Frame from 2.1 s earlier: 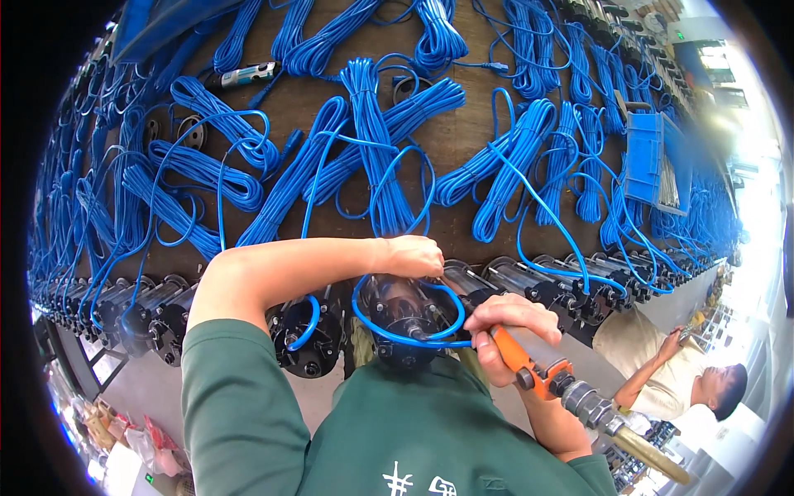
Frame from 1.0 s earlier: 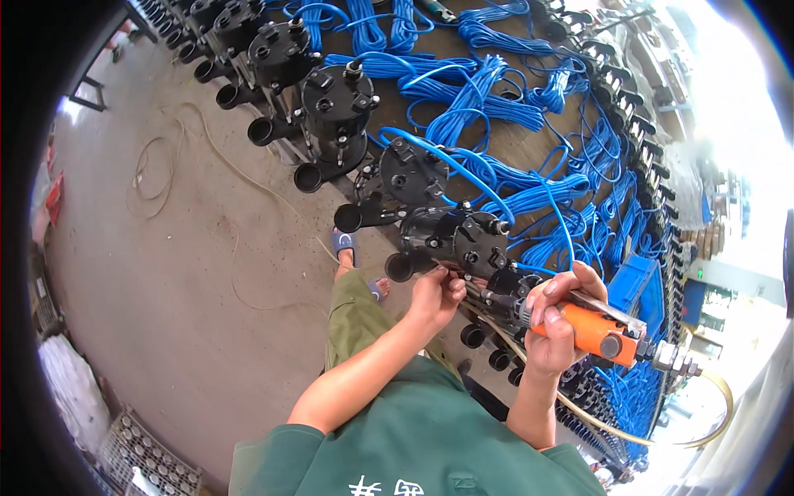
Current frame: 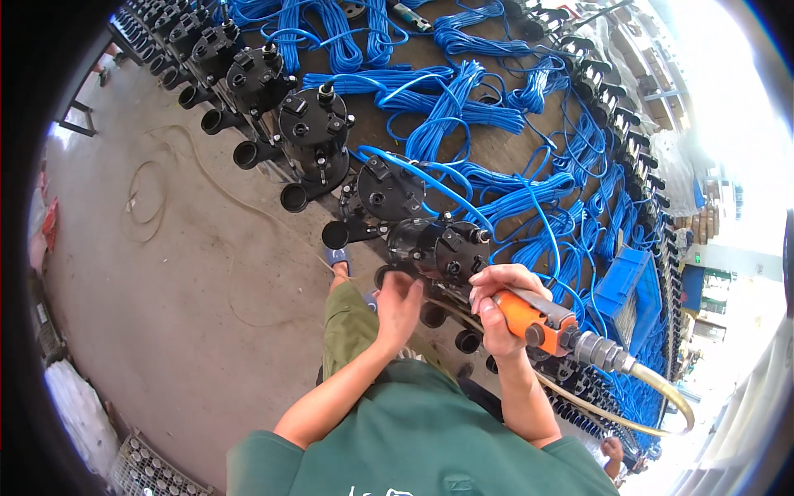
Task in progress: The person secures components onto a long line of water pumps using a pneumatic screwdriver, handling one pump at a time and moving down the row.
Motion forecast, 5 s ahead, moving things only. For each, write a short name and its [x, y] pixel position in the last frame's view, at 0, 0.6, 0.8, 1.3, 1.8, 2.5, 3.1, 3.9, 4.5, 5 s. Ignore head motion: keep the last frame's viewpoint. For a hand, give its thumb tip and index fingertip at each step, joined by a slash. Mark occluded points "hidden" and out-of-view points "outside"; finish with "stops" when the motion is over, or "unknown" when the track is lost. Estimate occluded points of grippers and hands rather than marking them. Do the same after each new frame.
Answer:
orange pneumatic screwdriver with air hose: [531, 319] [477, 251] [452, 262] [535, 287] [552, 244] [538, 312] [522, 217] [523, 292] [554, 328] [525, 316]
left hand: [422, 282]/[410, 275] [435, 252]/[416, 215] [428, 246]/[424, 224] [422, 257]/[402, 221] [433, 268]/[409, 222] [431, 281]/[421, 216] [433, 290]/[425, 230] [434, 295]/[435, 281] stops
right hand: [485, 299]/[492, 273] [432, 250]/[438, 217] [422, 264]/[429, 228] [501, 270]/[525, 241] [517, 231]/[528, 216] [499, 293]/[515, 264] [478, 195]/[490, 176] [481, 283]/[488, 261] [514, 320]/[523, 293] [495, 321]/[501, 294]

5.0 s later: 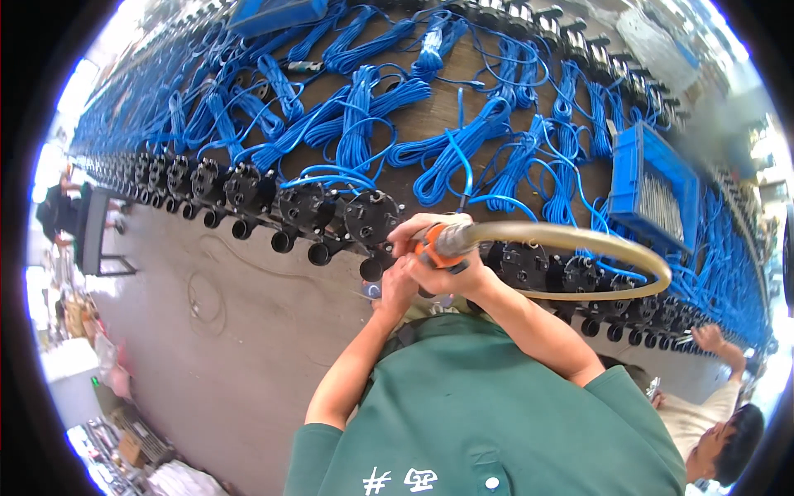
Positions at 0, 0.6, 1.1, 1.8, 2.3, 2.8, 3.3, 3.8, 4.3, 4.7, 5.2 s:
orange pneumatic screwdriver with air hose: [439, 244] [604, 277] [560, 230] [528, 228] [518, 193] [461, 207] [460, 209] [497, 208] [629, 360] [560, 311] [519, 272]
left hand: [417, 270]/[419, 260] [417, 211]/[431, 210] [448, 242]/[458, 247] [449, 250]/[454, 246] [419, 236]/[421, 232] [421, 239]/[422, 237] [425, 240]/[425, 236] [404, 145]/[403, 143] [481, 302]/[476, 299] [463, 265]/[468, 260] [459, 266]/[464, 263]
right hand: [410, 260]/[392, 234] [555, 268]/[584, 243] [524, 226]/[551, 204] [499, 215]/[516, 197] [489, 200]/[518, 173] [435, 202]/[443, 177] [430, 201]/[436, 179] [452, 203]/[462, 163] [636, 355]/[680, 270] [535, 300]/[543, 252] [492, 262]/[499, 238]

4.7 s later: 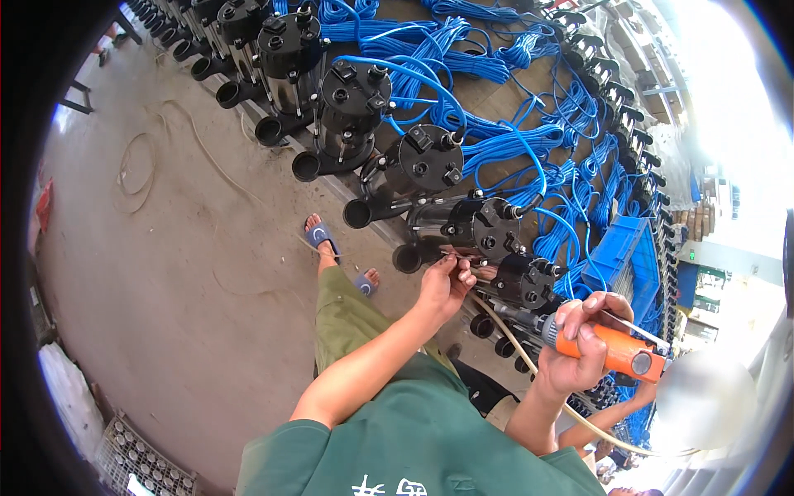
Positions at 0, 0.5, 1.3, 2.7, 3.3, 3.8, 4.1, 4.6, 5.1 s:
orange pneumatic screwdriver with air hose: [610, 348] [570, 296] [544, 241] [570, 195] [562, 284] [554, 204] [587, 247] [560, 296] [555, 299]
left hand: [451, 255]/[459, 253] [447, 254]/[455, 254] [455, 259]/[430, 196] [455, 266]/[448, 192] [451, 260]/[439, 192] [428, 265]/[422, 242] [446, 272]/[447, 263] stops
right hand: [589, 330]/[614, 291] [545, 274]/[565, 256] [503, 227]/[514, 194] [530, 179]/[547, 147] [528, 265]/[544, 234] [538, 201]/[548, 187] [567, 230]/[592, 206] [534, 291]/[547, 274] [533, 294]/[556, 256]

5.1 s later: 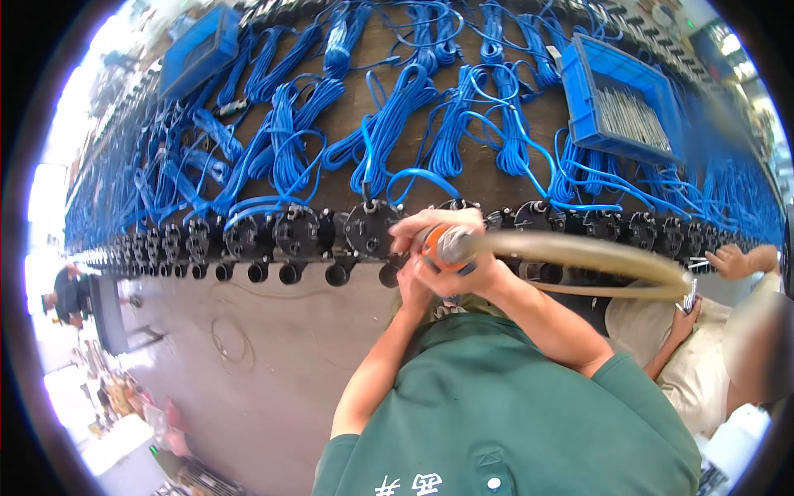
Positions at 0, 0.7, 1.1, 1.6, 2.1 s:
orange pneumatic screwdriver with air hose: [444, 247] [618, 269] [584, 222] [521, 210] [527, 196]
left hand: [434, 257]/[433, 251] [450, 214]/[458, 219] [449, 220]/[460, 228] [453, 225]/[461, 227] [429, 231]/[432, 230]
right hand: [417, 261]/[394, 223] [571, 253]/[596, 240] [537, 213]/[563, 196] [489, 194]/[503, 179] [495, 199]/[522, 168]

